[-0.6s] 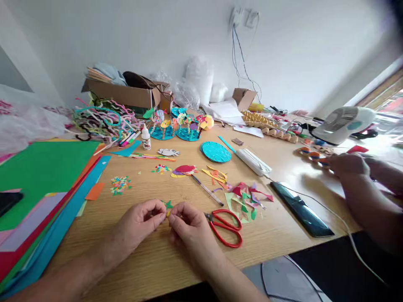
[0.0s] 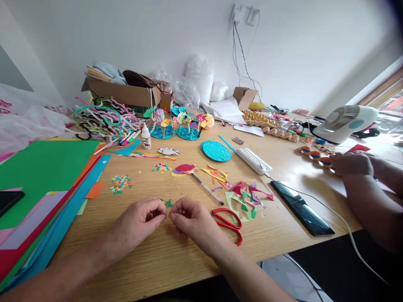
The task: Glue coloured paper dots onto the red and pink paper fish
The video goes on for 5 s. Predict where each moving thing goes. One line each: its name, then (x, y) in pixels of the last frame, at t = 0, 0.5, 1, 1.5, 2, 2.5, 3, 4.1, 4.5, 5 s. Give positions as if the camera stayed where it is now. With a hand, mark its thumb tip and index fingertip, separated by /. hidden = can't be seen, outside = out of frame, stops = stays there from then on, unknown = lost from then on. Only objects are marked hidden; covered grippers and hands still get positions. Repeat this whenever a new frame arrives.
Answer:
green paper fish with coloured dots: (167, 205) (168, 205) (168, 205) (160, 206) stops
left hand: (163, 214)/(163, 222) (163, 215)/(163, 223) (163, 215)/(164, 223) (146, 212)/(155, 218) (141, 214)/(156, 219) (140, 218)/(155, 221) (140, 217)/(154, 222) (139, 216)/(154, 220) (143, 213)/(159, 216) (150, 212)/(165, 213)
right hand: (170, 216)/(171, 217) (173, 215)/(172, 218) (172, 218)/(173, 222) (174, 212)/(171, 217) (170, 209)/(166, 213) stops

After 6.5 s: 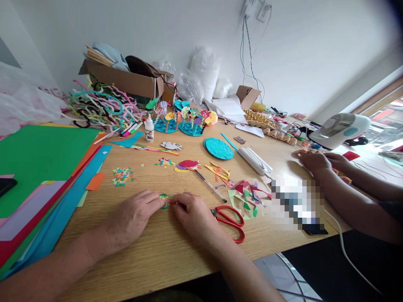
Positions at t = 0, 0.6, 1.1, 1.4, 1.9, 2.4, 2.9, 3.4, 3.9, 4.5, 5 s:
left hand: (147, 207)/(166, 209) (146, 206)/(164, 209) (146, 206)/(164, 210) (147, 206)/(164, 210) (146, 207)/(163, 211) (146, 207)/(164, 211) (146, 206)/(163, 211) (145, 208)/(164, 210) (143, 197)/(157, 201) (140, 196)/(156, 197) (139, 200)/(157, 201)
right hand: (177, 204)/(166, 206) (177, 204)/(167, 205) (177, 203)/(166, 205) (176, 205)/(165, 207) (175, 206)/(164, 209) (177, 205)/(165, 207) (175, 205)/(164, 207) (176, 205)/(165, 206) (186, 197)/(181, 196) (181, 195)/(174, 193) (181, 195)/(175, 197)

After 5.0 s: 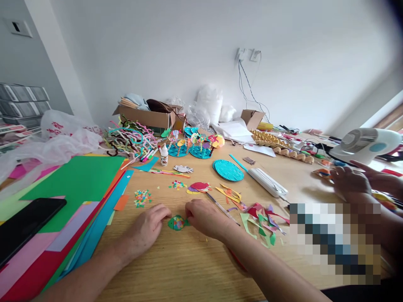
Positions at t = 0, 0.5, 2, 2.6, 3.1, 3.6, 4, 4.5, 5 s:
green paper fish with coloured dots: (177, 222) (177, 223) (178, 222) (178, 224) (177, 226) (177, 230) (179, 226) (183, 216) (187, 208)
left hand: (156, 221)/(171, 222) (159, 218)/(173, 220) (176, 210)/(180, 216) (176, 213)/(179, 219) (172, 216)/(177, 222) (172, 218)/(176, 224) (173, 216)/(177, 221) (185, 205)/(185, 208) (191, 201)/(183, 203)
right hand: (193, 217)/(188, 219) (194, 219)/(189, 220) (193, 223)/(188, 223) (193, 223)/(189, 223) (192, 222)/(188, 223) (193, 222)/(188, 223) (193, 220)/(185, 217) (194, 215)/(192, 218) (197, 208)/(198, 212)

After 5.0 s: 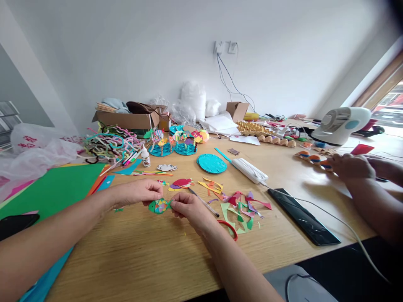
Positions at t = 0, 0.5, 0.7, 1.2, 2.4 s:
green paper fish with coloured dots: (159, 206) (163, 198) (162, 200) (155, 205) (160, 216)
left hand: (164, 198)/(156, 202) (161, 197)/(162, 198) (163, 200)/(162, 203) (153, 203)/(151, 207) (159, 215)/(157, 224)
right hand: (171, 205)/(172, 208) (173, 198)/(177, 204) (170, 198)/(173, 203) (203, 226)/(202, 228) (168, 222)/(168, 218)

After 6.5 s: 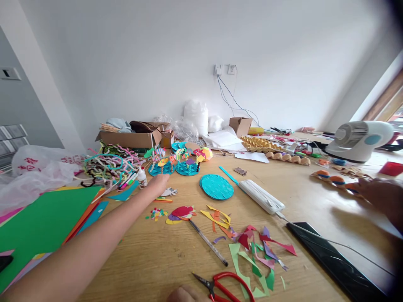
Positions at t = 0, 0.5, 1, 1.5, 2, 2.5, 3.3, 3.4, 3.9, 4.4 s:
red paper fish: (183, 211) (183, 211) (183, 211) (183, 211) (179, 211) (181, 209) (137, 266) (138, 263) (146, 266) (147, 266)
left hand: (172, 182)/(171, 178) (140, 214)/(145, 219) (100, 216)/(110, 212) (115, 237)/(126, 237) (122, 246)/(134, 251) (122, 246)/(133, 251) (130, 260)/(136, 261) (129, 258)/(134, 260) (130, 265)/(146, 259) (131, 270)/(141, 275)

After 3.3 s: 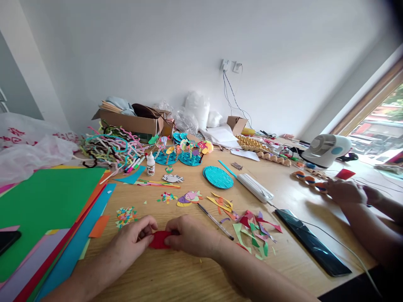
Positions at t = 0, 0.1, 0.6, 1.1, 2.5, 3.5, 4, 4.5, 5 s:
small white glue bottle: (150, 164) (150, 164) (150, 164) (150, 164) (203, 212) (195, 209) (179, 218) (175, 220) (174, 223)
left hand: (154, 234)/(158, 236) (152, 234)/(156, 235) (149, 240)/(162, 235) (151, 244)/(159, 248) (170, 235)/(170, 212) (141, 237)/(156, 245) (143, 242)/(161, 251) (148, 246)/(164, 252) (148, 248)/(165, 251)
right hand: (169, 244)/(167, 246) (173, 240)/(170, 244) (189, 221)/(185, 225) (155, 179)/(161, 167) (208, 218)/(203, 212) (191, 212)/(194, 211) (171, 224)/(179, 223) (168, 227)/(176, 225) (166, 232)/(175, 228)

